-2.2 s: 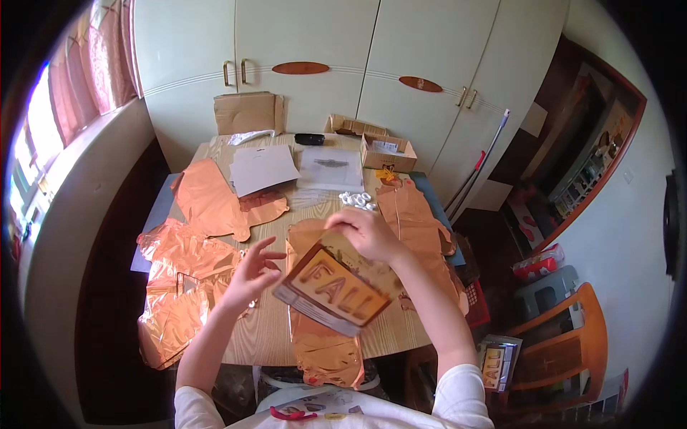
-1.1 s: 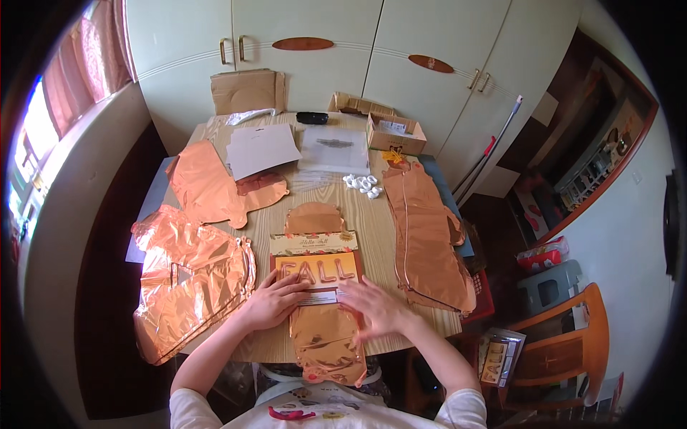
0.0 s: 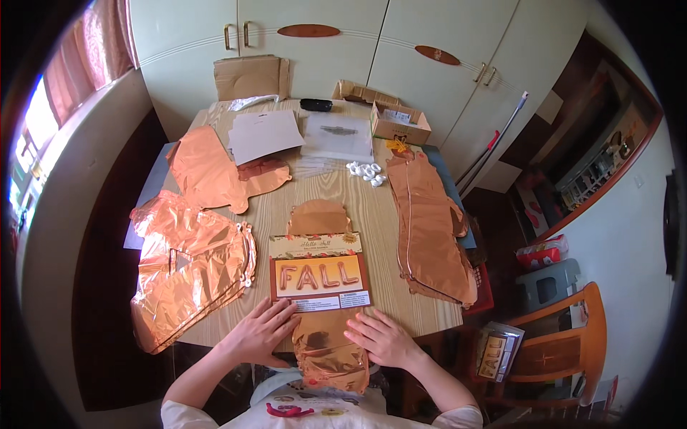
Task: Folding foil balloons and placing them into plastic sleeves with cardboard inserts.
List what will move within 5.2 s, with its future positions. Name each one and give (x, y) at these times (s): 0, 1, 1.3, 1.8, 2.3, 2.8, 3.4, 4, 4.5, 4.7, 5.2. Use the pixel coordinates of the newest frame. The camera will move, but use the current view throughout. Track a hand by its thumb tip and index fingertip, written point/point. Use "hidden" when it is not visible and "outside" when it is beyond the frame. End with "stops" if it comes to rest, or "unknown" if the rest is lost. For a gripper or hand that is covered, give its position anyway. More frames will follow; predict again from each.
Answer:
stack of copper foil balloons: (325, 319) (328, 327) (323, 270) (318, 269) (321, 272) stops
left hand: (290, 365)/(296, 315) (300, 354)/(301, 317) (299, 323)/(296, 313) (300, 313)/(289, 309) (292, 309)/(286, 311) (287, 308)/(281, 303) (332, 359)/(321, 312) (293, 311)/(286, 297) (344, 362)/(344, 320) stops
right hand: (361, 348)/(347, 332) (355, 322)/(355, 314) (351, 297)/(360, 290) (345, 310)/(356, 283) (347, 315)/(357, 282) (347, 314)/(359, 290) (350, 312)/(354, 289) (352, 311)/(352, 290) (351, 309)/(362, 283) (351, 302)/(364, 275) (352, 257)/(365, 236)

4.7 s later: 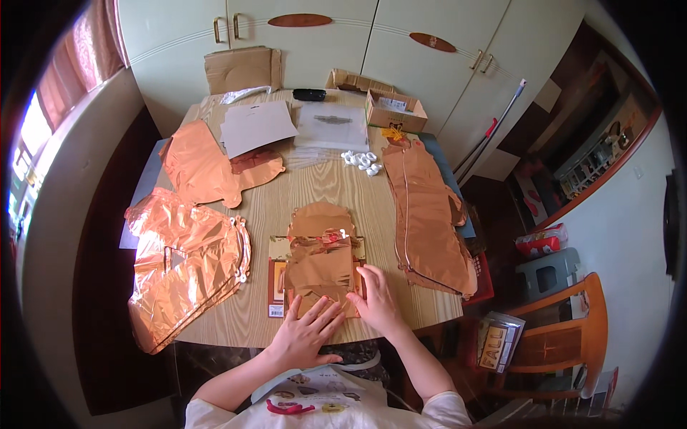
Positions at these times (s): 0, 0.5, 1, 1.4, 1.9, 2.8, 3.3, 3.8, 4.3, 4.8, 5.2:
printed FALL cardboard insert: (317, 276) (317, 275) (320, 275) (327, 267) (397, 230) stops
right hand: (349, 295)/(361, 267) (349, 248)/(362, 227) (353, 241)/(357, 232) (360, 232)/(363, 224) (438, 215)/(441, 204) (321, 274)/(313, 260) (308, 251)/(307, 236) (295, 240)/(296, 223) (289, 240)/(298, 227) (292, 240)/(296, 228) (284, 256)/(287, 222)

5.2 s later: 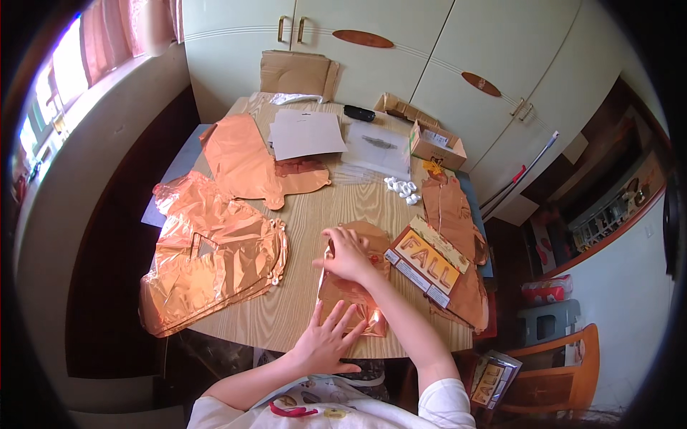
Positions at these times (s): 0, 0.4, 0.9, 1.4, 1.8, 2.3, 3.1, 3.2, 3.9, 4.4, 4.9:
left hand: (360, 367)/(366, 320) (360, 368)/(366, 320) (360, 369)/(367, 320) (358, 365)/(356, 316) (333, 361)/(333, 325) (328, 345)/(328, 308) (330, 311)/(333, 272) (330, 310)/(332, 271) (360, 326)/(372, 299) (370, 293)/(385, 274) (401, 262)/(387, 232)
right hand: (316, 266)/(324, 234) (316, 285)/(317, 230) (320, 236)/(330, 195) (363, 336)/(363, 317) (360, 350)/(365, 330) (362, 351)/(366, 333) (333, 326)/(343, 298) (332, 327)/(343, 297) (332, 326)/(343, 299) (326, 329)/(340, 299) (331, 324)/(342, 294)

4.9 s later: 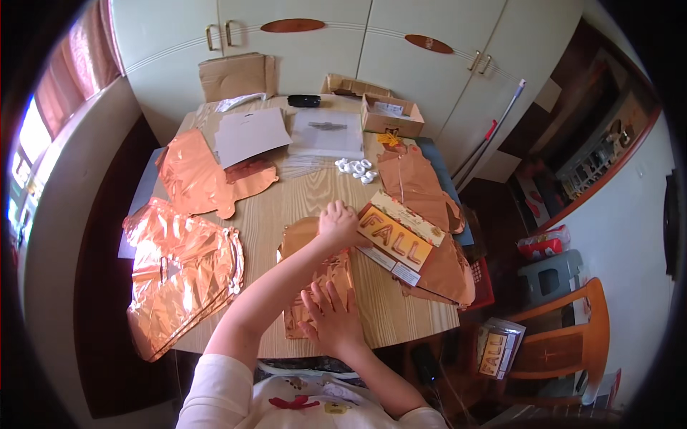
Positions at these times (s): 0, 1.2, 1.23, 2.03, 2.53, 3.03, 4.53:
printed FALL cardboard insert: (395, 237) (243, 251) (243, 251) (243, 251) (243, 251) (243, 251) (296, 350)
stack of copper foil balloons: (317, 277) (320, 276) (318, 277) (317, 274) (318, 275) (317, 291) (315, 285)
left hand: (368, 246)/(350, 217) (260, 326)/(259, 308) (271, 338)/(271, 320) (304, 367)/(292, 334) (312, 362)/(289, 316) (303, 369)/(286, 331) (283, 385)/(277, 384)
right hand: (302, 322)/(308, 290) (299, 328)/(310, 288) (299, 329)/(310, 289) (301, 330)/(309, 290) (301, 331)/(309, 290) (309, 339)/(315, 306) (353, 285)/(332, 278)

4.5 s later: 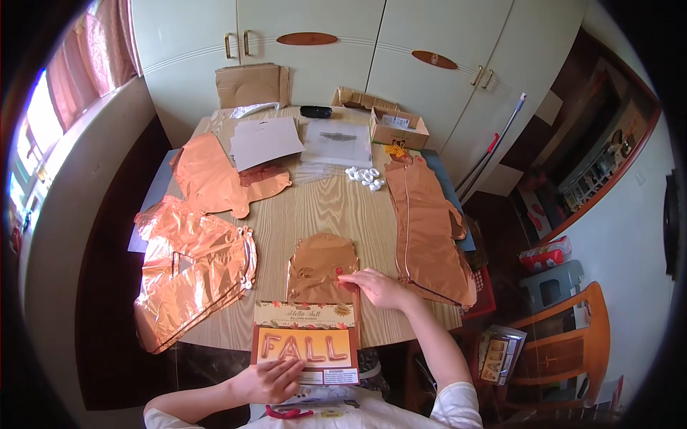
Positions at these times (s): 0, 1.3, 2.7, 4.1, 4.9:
printed FALL cardboard insert: (305, 343) (319, 319) (322, 321) (320, 332) (320, 332)
stack of copper foil balloons: (323, 284) (324, 271) (325, 301) (322, 311) (315, 309)
left hand: (289, 379)/(284, 378) (342, 345)/(341, 310) (340, 344)/(329, 321) (333, 329)/(330, 287) (301, 324)/(287, 283)
right hand: (360, 286)/(340, 278) (334, 253)/(348, 226) (344, 311)/(338, 305) (338, 306)/(336, 286) (335, 317)/(333, 289)

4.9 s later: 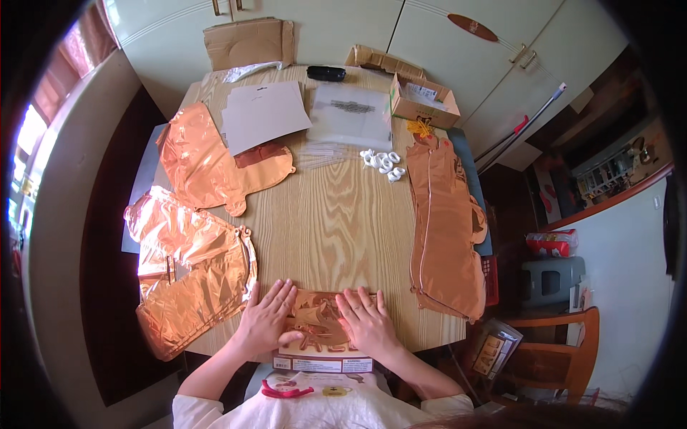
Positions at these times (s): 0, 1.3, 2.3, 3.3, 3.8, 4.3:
printed FALL cardboard insert: (323, 338) (323, 338) (341, 364) (389, 215) stops
stack of copper foil balloons: (320, 316) (331, 312) (327, 289) (327, 300) stops
left hand: (305, 335)/(290, 288) (334, 332)/(353, 304) (330, 307)/(350, 290) (329, 315)/(348, 295) (337, 333)/(330, 291) (336, 330)/(324, 287)
right hand: (340, 322)/(339, 295) (334, 375)/(334, 341) (376, 376)/(375, 369) (345, 287)/(348, 263) (345, 289)/(349, 263) (331, 318)/(330, 280)

